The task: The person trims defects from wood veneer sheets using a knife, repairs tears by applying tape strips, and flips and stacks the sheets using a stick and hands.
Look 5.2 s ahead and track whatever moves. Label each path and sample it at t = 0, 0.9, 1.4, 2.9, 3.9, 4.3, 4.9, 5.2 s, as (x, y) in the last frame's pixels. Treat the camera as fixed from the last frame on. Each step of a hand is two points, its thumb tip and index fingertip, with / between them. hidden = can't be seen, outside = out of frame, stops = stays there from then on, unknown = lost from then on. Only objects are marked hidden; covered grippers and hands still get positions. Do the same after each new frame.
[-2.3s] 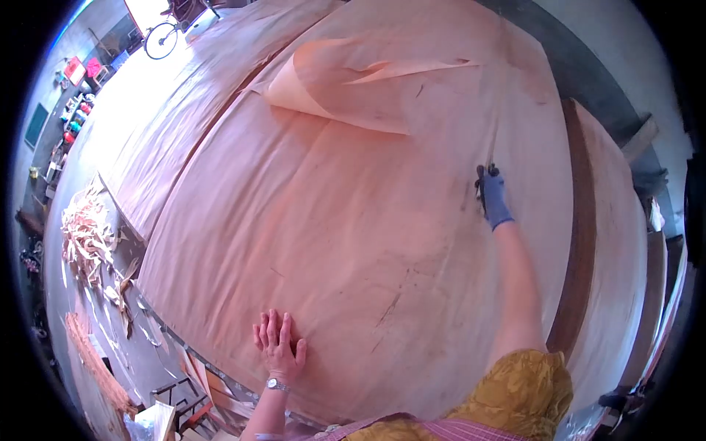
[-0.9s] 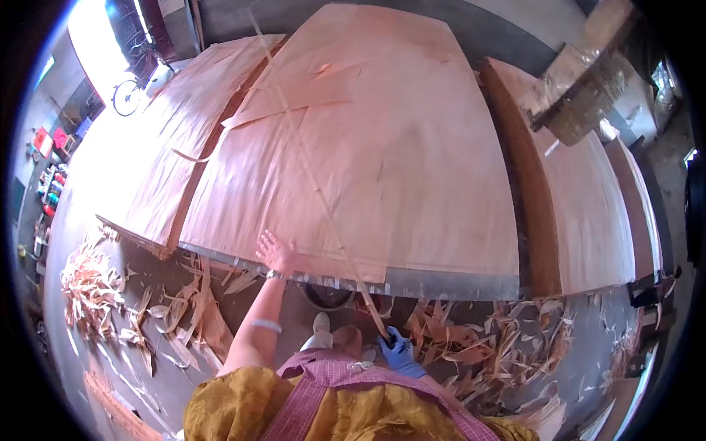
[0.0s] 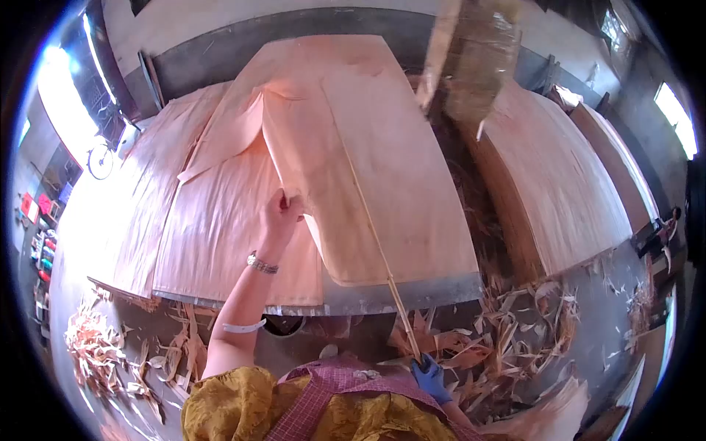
long bamboo stick: (367, 215) (399, 308) (297, 256) (406, 290) (425, 284) (429, 286) (441, 285) (450, 279)
large pink veneer sheet: (359, 171) (417, 176) (407, 178) (401, 172) (397, 170) (400, 172) (402, 175) (410, 177)
left hand: (298, 198)/(298, 202) (382, 234)/(371, 222) (410, 242)/(394, 231) (258, 190)/(263, 185) (238, 227)/(246, 221) (249, 233)/(259, 231) (260, 238)/(268, 238) (273, 242)/(281, 243)
right hand: (413, 363)/(419, 360) (438, 349)/(437, 341) (420, 358)/(413, 346) (411, 306)/(404, 305) (427, 296)/(424, 299) (431, 303)/(429, 304) (442, 304)/(442, 301) (450, 296)/(452, 293)

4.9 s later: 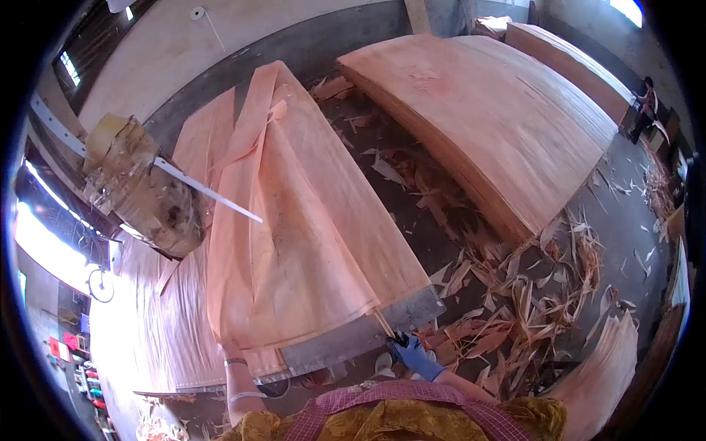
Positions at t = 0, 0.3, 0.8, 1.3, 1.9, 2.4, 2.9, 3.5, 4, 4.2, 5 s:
long bamboo stick: (383, 323) (391, 313) (386, 317) (370, 316) hidden hidden hidden hidden hidden hidden hidden
small knife: hidden hidden hidden hidden (393, 279) (553, 194) (592, 127) (593, 124) (578, 125) (579, 129) (581, 147)
large pink veneer sheet: (303, 226) (312, 225) (311, 219) (302, 218) (311, 212) (460, 148) (528, 95) (533, 100) (534, 104) (531, 113) (532, 126)
left hand: (217, 330)/(223, 328) (228, 330)/(234, 328) (233, 330)/(238, 330) (225, 327)/(229, 329) (249, 332)/(253, 335) (403, 276)/(408, 277) (519, 171)/(526, 169) (538, 178)/(539, 181) (528, 161)/(529, 164) (546, 184)/(547, 183) (540, 207)/(539, 204)
right hand: (388, 343)/(390, 337) (395, 332)/(398, 326) (391, 332)/(391, 329) (370, 328)/(370, 321) (383, 285)/(383, 288) (550, 199)/(548, 206) (589, 129)/(588, 133) (592, 126)/(590, 128) (576, 127)/(579, 130) (588, 149)/(589, 152) (585, 160)/(588, 164)

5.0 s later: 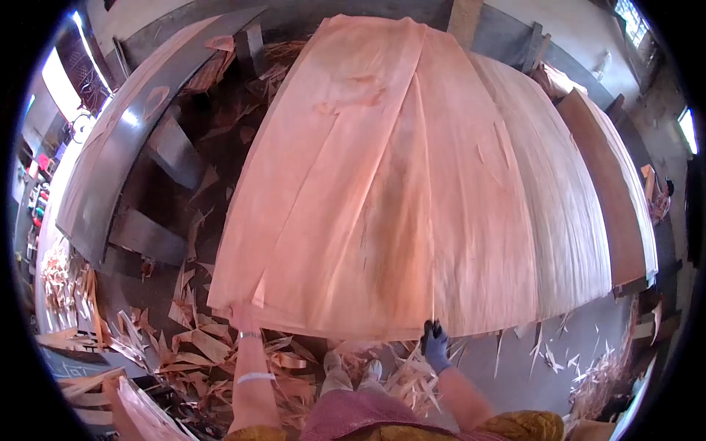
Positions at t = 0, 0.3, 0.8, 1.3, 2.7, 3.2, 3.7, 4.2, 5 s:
small knife: (437, 297) (431, 307) (421, 325) hidden hidden hidden hidden hidden hidden
large pink veneer sheet: (347, 193) (340, 189) (329, 200) (331, 228) (325, 214) (327, 214) (327, 217) (322, 223) (321, 250)
left hand: (231, 297)/(236, 294) (226, 289)/(233, 283) (226, 294)/(228, 292) (246, 306)/(244, 312) (250, 313)/(250, 318) (248, 313)/(249, 317) stops
right hand: (428, 322)/(429, 332) (422, 306)/(423, 316) (413, 323)/(414, 333) (408, 324)/(408, 333) (405, 326)/(407, 333) (405, 330)/(403, 336) (398, 330)/(396, 337) (402, 331)/(401, 336) (402, 330)/(405, 329)

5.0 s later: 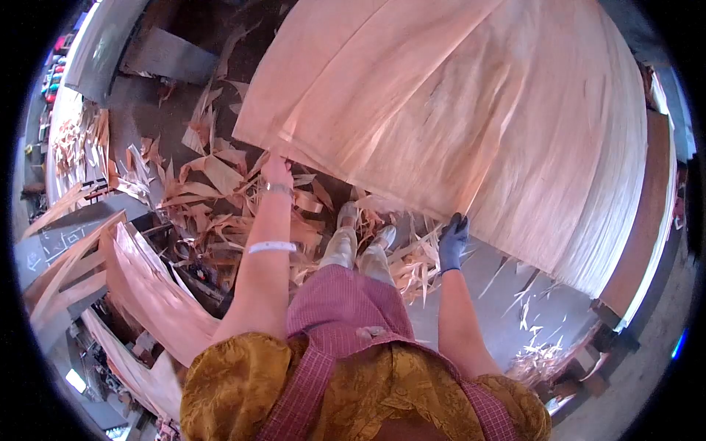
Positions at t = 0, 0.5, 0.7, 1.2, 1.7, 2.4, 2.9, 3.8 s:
long bamboo stick: hidden (426, 248) (413, 236) hidden hidden (522, 120) (521, 107) (521, 107)
large pink veneer sheet: (397, 88) (420, 60) (447, 49) (578, 137) (601, 166) (603, 130) (564, 100) (564, 100)
left hand: (275, 143)/(280, 149) (308, 128)/(293, 116) (394, 135)/(387, 116) (587, 265)/(593, 253) (580, 283)/(587, 272) (591, 257)/(589, 249) (542, 148)/(543, 129) (538, 151)/(538, 122)
right hand: (454, 217)/(456, 216) (418, 274)/(419, 272) (412, 273)/(415, 270) (431, 285)/(430, 278) (471, 266)/(470, 257) (518, 275)/(515, 274) (575, 219)/(575, 217) (610, 183)/(610, 180)

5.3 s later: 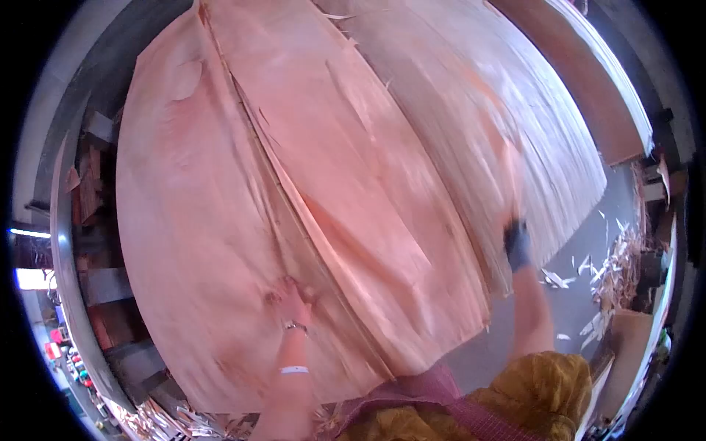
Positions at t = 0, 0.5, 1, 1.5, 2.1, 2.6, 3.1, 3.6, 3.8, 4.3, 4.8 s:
long bamboo stick: (298, 220) (298, 220) (298, 220) (296, 233) (276, 162) hidden hidden hidden hidden (324, 220) (334, 257)
small knife: hidden hidden (453, 317) (379, 378) hidden hidden hidden hidden hidden hidden hidden
large pink veneer sheet: (298, 204) (298, 204) (330, 251) (320, 249) (296, 246) (282, 256) (275, 246) (286, 248) (296, 250) (334, 235) (270, 182)
narrow veneer strip: (507, 165) (425, 348) stops
left hand: (308, 303)/(286, 280) (301, 293)/(279, 276) (434, 301)/(424, 284) (428, 297)/(422, 299) (345, 363)/(344, 359) (315, 373)/(314, 367) (254, 372)/(253, 371) (300, 384)/(297, 380) (358, 383)/(351, 377) (461, 312)/(455, 313) (480, 331)/(471, 317)
right hand: (516, 217)/(512, 221) (535, 378)/(536, 374) (456, 325)/(459, 322) (389, 380)/(390, 369) (367, 381)/(373, 368) (367, 386)/(374, 374) (341, 406)/(347, 395) (370, 392)/(360, 381) (378, 392)/(369, 383) (402, 376)/(396, 377) (402, 391)/(402, 393)

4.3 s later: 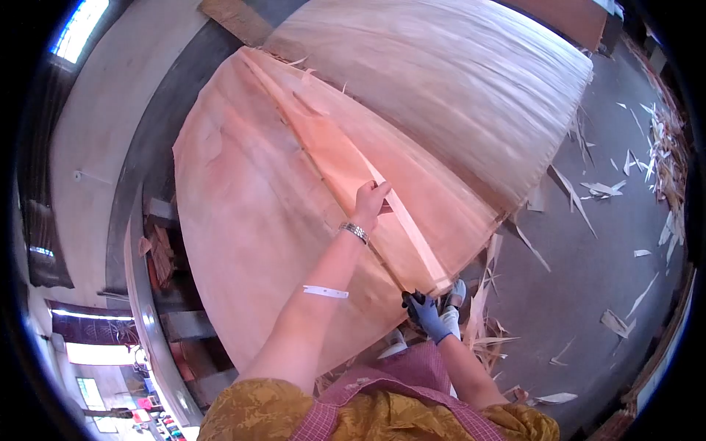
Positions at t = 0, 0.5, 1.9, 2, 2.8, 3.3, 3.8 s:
long bamboo stick: (336, 201) (359, 222) (255, 210) (241, 234) (218, 285) (192, 318) (167, 380)
large pink veneer sheet: (325, 193) (310, 204) stops
left hand: (390, 183)/(389, 188) (414, 192)/(412, 190) (310, 413)/(316, 411) (307, 418)/(312, 417) (260, 422)/(263, 420) (247, 439)/(249, 439) outside
right hand: (407, 296)/(405, 301) (410, 313)/(417, 320) (276, 269)/(287, 278) (254, 291)/(264, 301) (238, 364)/(242, 368) (197, 366)/(202, 371) (186, 412)/(191, 414)

